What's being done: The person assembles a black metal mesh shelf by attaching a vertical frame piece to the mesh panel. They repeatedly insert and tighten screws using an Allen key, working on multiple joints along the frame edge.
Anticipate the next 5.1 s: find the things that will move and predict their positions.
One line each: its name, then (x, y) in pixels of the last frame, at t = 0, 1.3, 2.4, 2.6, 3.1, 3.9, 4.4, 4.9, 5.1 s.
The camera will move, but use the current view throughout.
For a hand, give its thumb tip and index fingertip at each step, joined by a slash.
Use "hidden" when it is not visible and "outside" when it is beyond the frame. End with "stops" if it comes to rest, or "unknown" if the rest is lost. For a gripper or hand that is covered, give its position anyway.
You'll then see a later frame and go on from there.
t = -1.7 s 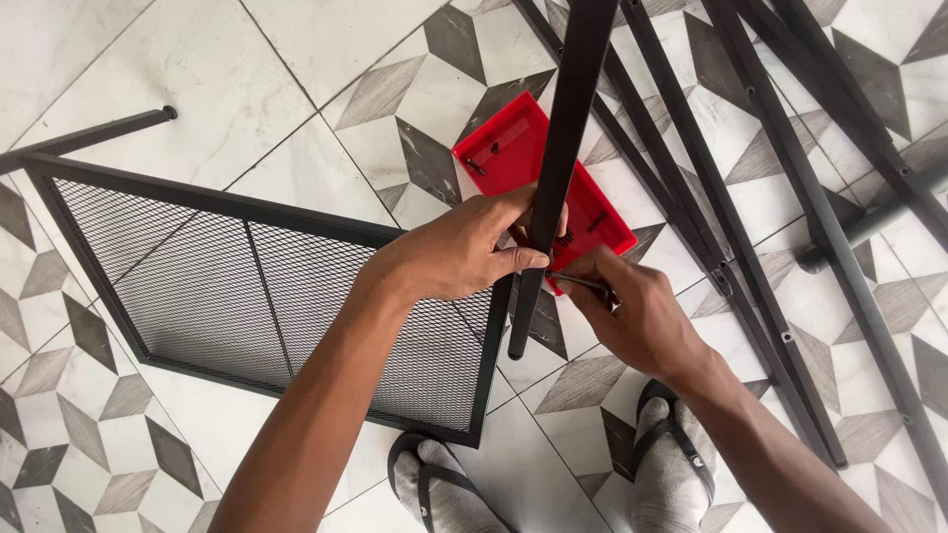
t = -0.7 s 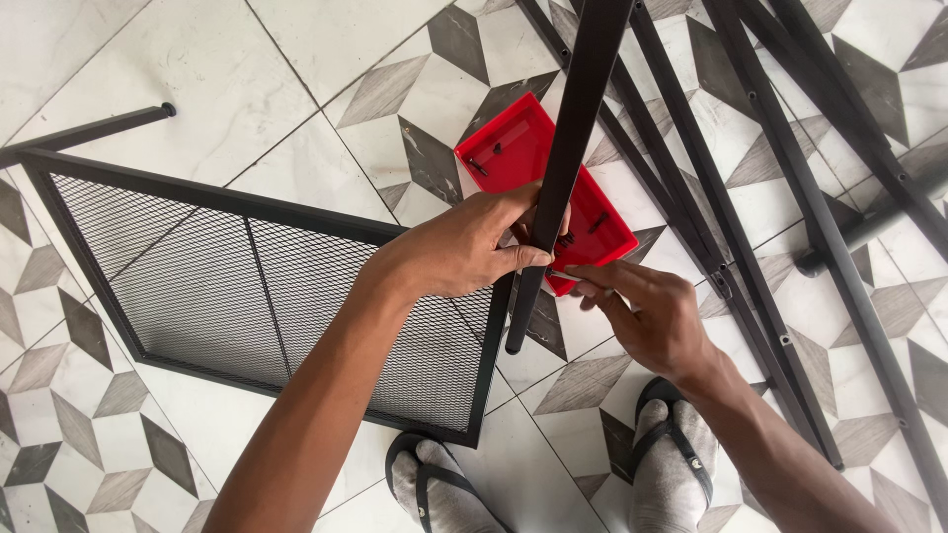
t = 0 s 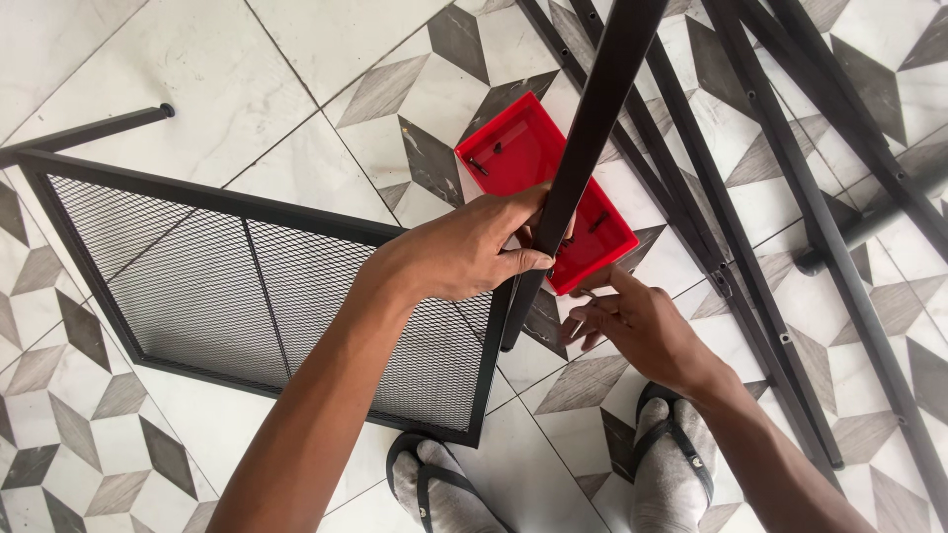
black metal frame leg: (575, 166) (572, 165) (557, 170) stops
silver Allen key: (588, 293) (574, 306) (566, 300) (563, 300) (581, 257) (571, 256) (563, 298) (563, 260) (558, 272)
left hand: (555, 267)/(571, 211) (556, 264)/(573, 209) (553, 263)/(562, 213) (551, 263)/(559, 219) (553, 265)/(565, 215) (552, 263)/(568, 205) (549, 267)/(565, 202) (551, 262)/(561, 216) (546, 265)/(551, 223)
right hand: (586, 308)/(578, 296) (574, 279)/(556, 292) (584, 272)/(547, 294) (569, 297)/(538, 294) (568, 280)/(572, 290) (573, 259)/(571, 232) (566, 324)/(547, 330) (578, 267)/(554, 244) (562, 284)/(554, 262)

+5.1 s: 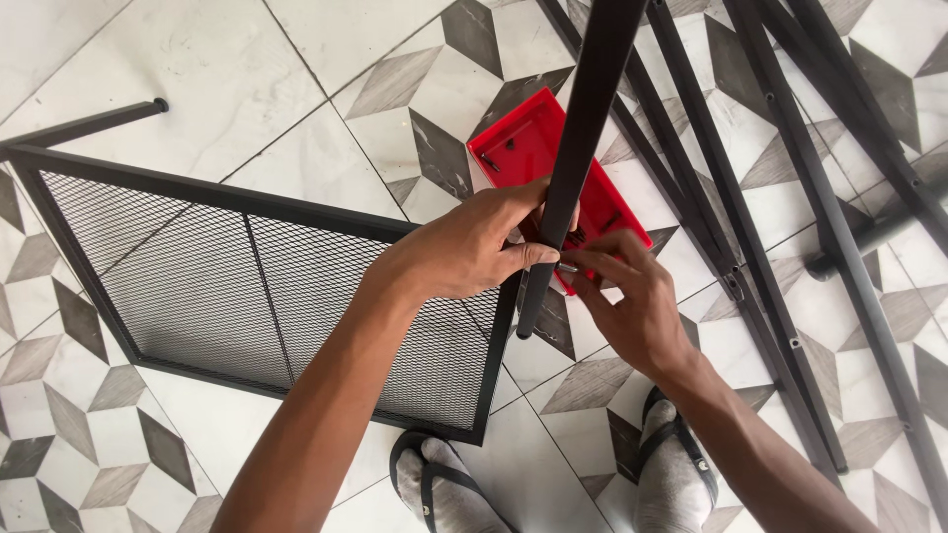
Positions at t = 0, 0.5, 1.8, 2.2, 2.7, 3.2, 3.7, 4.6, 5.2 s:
black mesh shelf panel: (267, 295) (277, 292) (331, 271) (323, 270) (326, 272) (311, 274) (305, 280) stops
black metal frame leg: (573, 163) (527, 148) (493, 344) (488, 342) (490, 341) (476, 345) (478, 350) (491, 351) (487, 353)
silver Allen key: (570, 268) (571, 290) (570, 284) (570, 285) (571, 285) (567, 286) (563, 281) (569, 263) (571, 255)
left hand: (559, 261)/(565, 218) (551, 268)/(547, 243) (565, 294)/(546, 280) (564, 294)/(547, 278) (570, 296)/(550, 272) (537, 277)/(560, 253) (534, 277)/(549, 250) (536, 276)/(544, 254) (526, 279)/(547, 251)
right hand: (574, 280)/(566, 257) (571, 330)/(554, 314) (566, 303)/(547, 320) (567, 305)/(546, 321) (570, 307)/(550, 327) (566, 298)/(545, 326) (558, 296)/(549, 317) (577, 248)/(570, 248) (595, 271)/(560, 244)

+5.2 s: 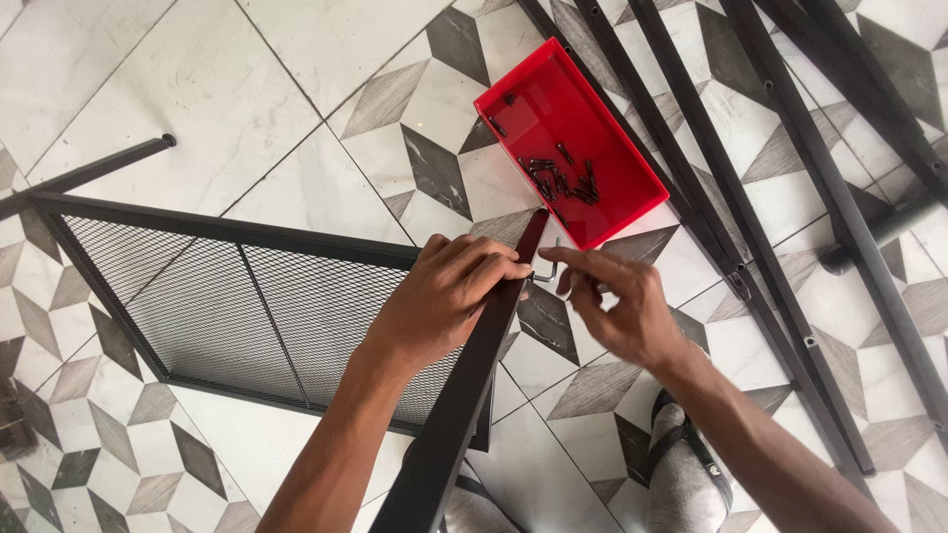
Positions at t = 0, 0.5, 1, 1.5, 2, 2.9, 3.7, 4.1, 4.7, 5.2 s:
black metal frame leg: (470, 373) (478, 371) (478, 373) (470, 377) (473, 381) (500, 372) stops
silver Allen key: (554, 262) (550, 300) (544, 294) hidden hidden (560, 353) (577, 307) (568, 291) (546, 302) (545, 278)
left hand: (506, 293)/(524, 265) (488, 291)/(520, 266) (498, 289)/(520, 267) (495, 280)/(516, 259) (508, 284)/(516, 261) (534, 282)/(522, 261) (535, 279)/(515, 263) (531, 271)/(514, 261) (518, 270)/(516, 259) (515, 267)/(510, 261)
right hand: (582, 276)/(543, 252) (554, 329)/(539, 316) (550, 331)/(523, 334) (518, 379)/(508, 375) (510, 398)/(501, 393) (581, 337)/(553, 330) (579, 330)/(574, 316) (573, 302)/(559, 273) (543, 289)/(548, 288) (541, 289)/(552, 286)

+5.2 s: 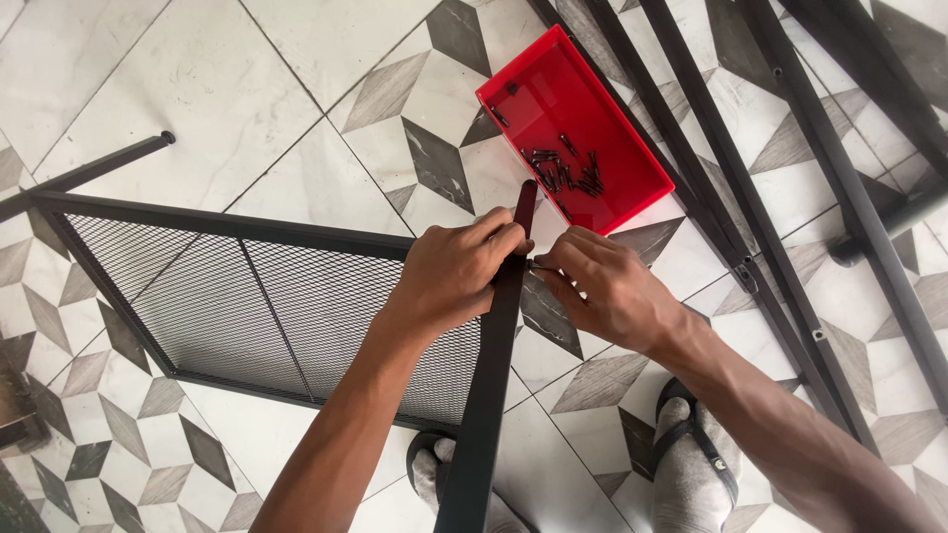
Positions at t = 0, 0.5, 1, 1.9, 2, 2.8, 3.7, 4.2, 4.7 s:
silver Allen key: (542, 269) (543, 297) (539, 271) (546, 242) (539, 270) (543, 273) (541, 298) (543, 270) (553, 90)
right hand: (538, 280)/(549, 277) (542, 264)/(544, 267) (541, 288)/(539, 276) (539, 278)/(555, 222) (535, 283)/(551, 257) (538, 284)/(544, 270) (540, 263)/(537, 298) (538, 289)/(543, 277) (591, 210)/(586, 203)

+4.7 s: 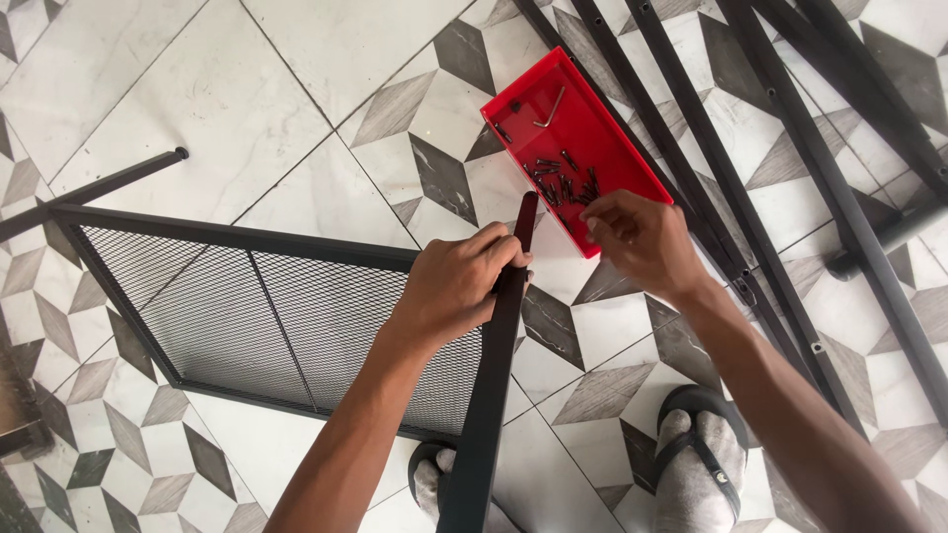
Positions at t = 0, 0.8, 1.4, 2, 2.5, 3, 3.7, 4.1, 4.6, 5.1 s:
silver Allen key: (554, 108) (557, 159) (548, 277) (537, 312) (534, 309) (537, 292) (545, 242) (533, 273) (526, 259) (534, 289)
left hand: (524, 269)/(513, 264) (519, 270)/(505, 261) (504, 277)/(508, 263) (501, 276)/(506, 263) (499, 277)/(507, 262) (512, 275)/(505, 263) (507, 271)/(507, 261) (510, 267)/(512, 246) (503, 287)/(505, 251) (481, 286)/(511, 248)
right hand: (591, 223)/(586, 216) (553, 157)/(560, 147) (538, 283)/(551, 286) (542, 274)/(545, 289) (538, 274)/(536, 292) (544, 305)/(534, 273) (548, 259)/(553, 296) (542, 278)/(529, 261) (542, 272)/(525, 255) (533, 268)/(520, 272)

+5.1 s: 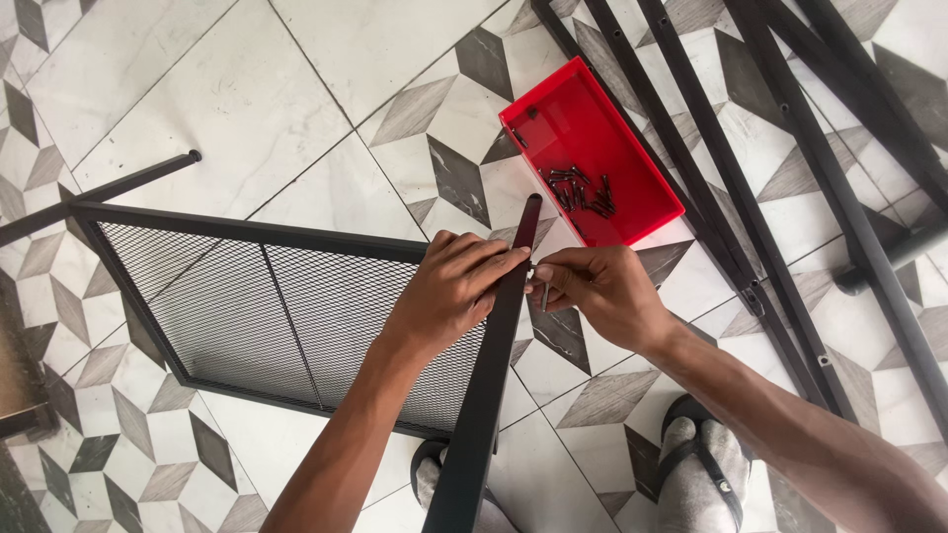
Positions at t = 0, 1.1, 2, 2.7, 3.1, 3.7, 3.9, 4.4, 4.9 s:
black mesh shelf panel: (292, 326) (294, 323) (289, 315) (298, 291) (289, 299) (279, 309) (267, 324) (240, 350) (294, 319)
black metal frame leg: (489, 364) (484, 363) (386, 356) (320, 46) (472, 32) (475, 19) (474, 18) (443, 23) outside
left hand: (492, 291)/(524, 253) (529, 306)/(505, 246) (518, 242)/(497, 208) (523, 167)/(502, 155) (508, 131)/(520, 85) (515, 0)/outside (517, 7)/outside (451, 51)/outside (130, 325)/(114, 337)
right hand: (544, 273)/(531, 278) (537, 261)/(531, 303) (544, 288)/(541, 302) (511, 282)/(508, 306) (504, 266)/(518, 312) (509, 252)/(480, 282) (505, 254)/(483, 297) (495, 243)/(471, 285) (506, 236)/(475, 268)

